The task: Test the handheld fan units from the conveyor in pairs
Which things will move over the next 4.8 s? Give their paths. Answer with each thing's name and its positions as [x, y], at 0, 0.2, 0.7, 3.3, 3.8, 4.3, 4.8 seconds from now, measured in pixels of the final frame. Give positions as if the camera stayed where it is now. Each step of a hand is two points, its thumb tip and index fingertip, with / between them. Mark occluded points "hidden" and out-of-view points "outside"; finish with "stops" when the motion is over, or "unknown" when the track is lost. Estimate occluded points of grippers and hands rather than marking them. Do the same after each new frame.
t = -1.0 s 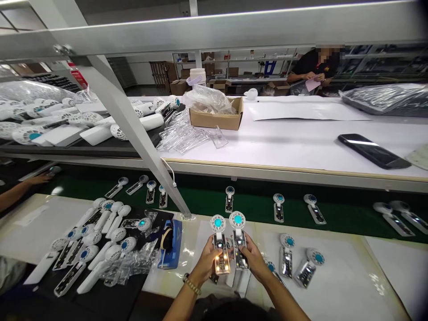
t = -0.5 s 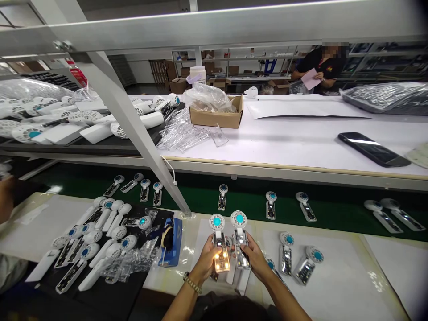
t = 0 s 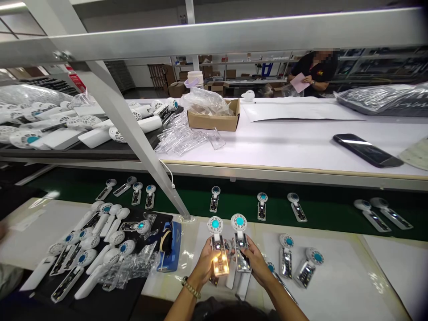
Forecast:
white handheld fan with blue center: [215, 199] [215, 199] [215, 199] hidden [131, 178] [164, 225] [222, 213]
white handheld fan with blue center: [262, 206] [262, 206] [262, 206] hidden hidden [200, 218] [242, 209]

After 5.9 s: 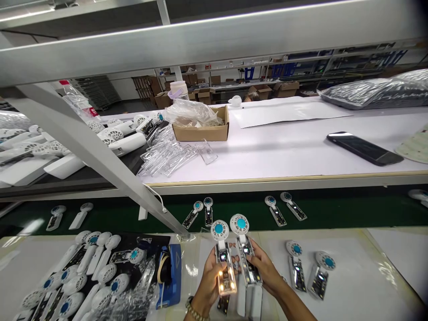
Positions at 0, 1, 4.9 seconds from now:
white handheld fan with blue center: [275, 210] [275, 210] [206, 211]
right hand: [246, 253]/[242, 234] [242, 265]/[237, 240] [213, 222]/[215, 217]

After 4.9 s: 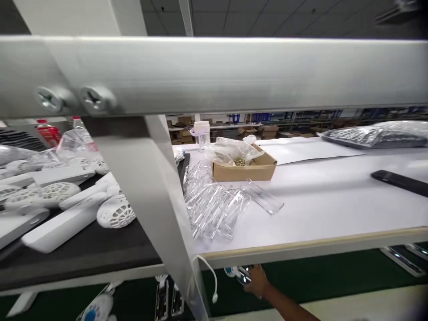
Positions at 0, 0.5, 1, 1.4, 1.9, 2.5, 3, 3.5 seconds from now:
white handheld fan with blue center: [239, 274] [256, 309] outside outside outside outside outside outside

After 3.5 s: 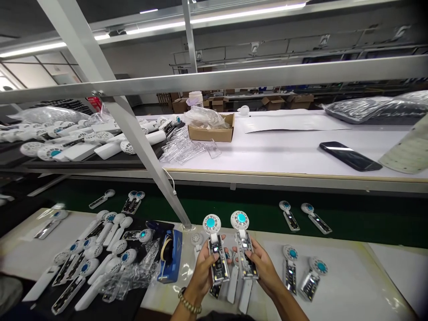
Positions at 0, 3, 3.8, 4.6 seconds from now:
white handheld fan with blue center: [198, 248] [210, 232] [220, 249] [215, 246]
white handheld fan with blue center: [289, 216] [254, 245] [248, 244] [239, 243]
left hand: [220, 252]/[220, 236] [210, 237]/[213, 235] [226, 252]/[225, 237] [220, 250]/[219, 234]
right hand: [246, 248]/[243, 232] [249, 241]/[248, 245] [250, 246]/[249, 230] [239, 248]/[238, 230]

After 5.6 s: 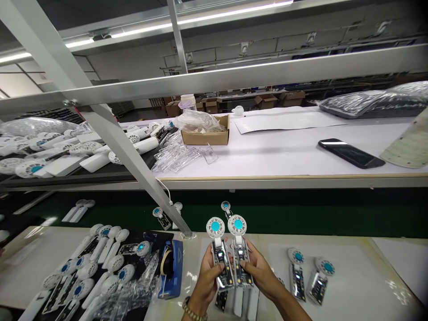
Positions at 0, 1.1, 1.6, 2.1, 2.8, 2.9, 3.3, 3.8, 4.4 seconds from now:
white handheld fan with blue center: [240, 250] [256, 255] hidden hidden hidden hidden hidden hidden hidden
white handheld fan with blue center: [227, 210] [227, 210] [219, 207] [213, 204] [222, 240] [223, 244] [223, 256] [213, 264] [211, 259]
white handheld fan with blue center: [297, 273] [297, 273] [297, 273] [285, 259] [247, 239] [250, 241] [249, 248] [238, 251] [238, 250]
left hand: [226, 261]/[224, 239] [225, 236]/[232, 249] unknown
right hand: [242, 259]/[239, 234] [253, 242]/[251, 251] [286, 220]/[285, 220] [279, 257]/[284, 260] [248, 242]/[248, 224] [251, 245]/[250, 226] [251, 252]/[245, 233] [239, 256]/[235, 236] [240, 258]/[235, 235]

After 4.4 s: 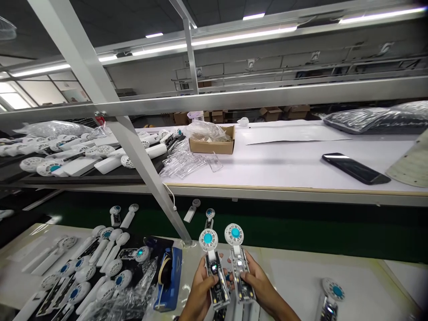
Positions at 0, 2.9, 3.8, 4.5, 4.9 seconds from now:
white handheld fan with blue center: [331, 300] [288, 269] [293, 281] [272, 273] [254, 273]
white handheld fan with blue center: [220, 313] [230, 279] [247, 226] stops
white handheld fan with blue center: [237, 304] [237, 304] [237, 304] [233, 282] [225, 280]
left hand: [221, 275]/[217, 254] [236, 290]/[229, 284] [243, 260]/[232, 252] [242, 287]/[241, 275] [234, 287]/[231, 271]
right hand: [241, 270]/[236, 245] [288, 276]/[289, 278] [292, 289]/[291, 282] [275, 276]/[270, 269] [257, 280]/[251, 264]

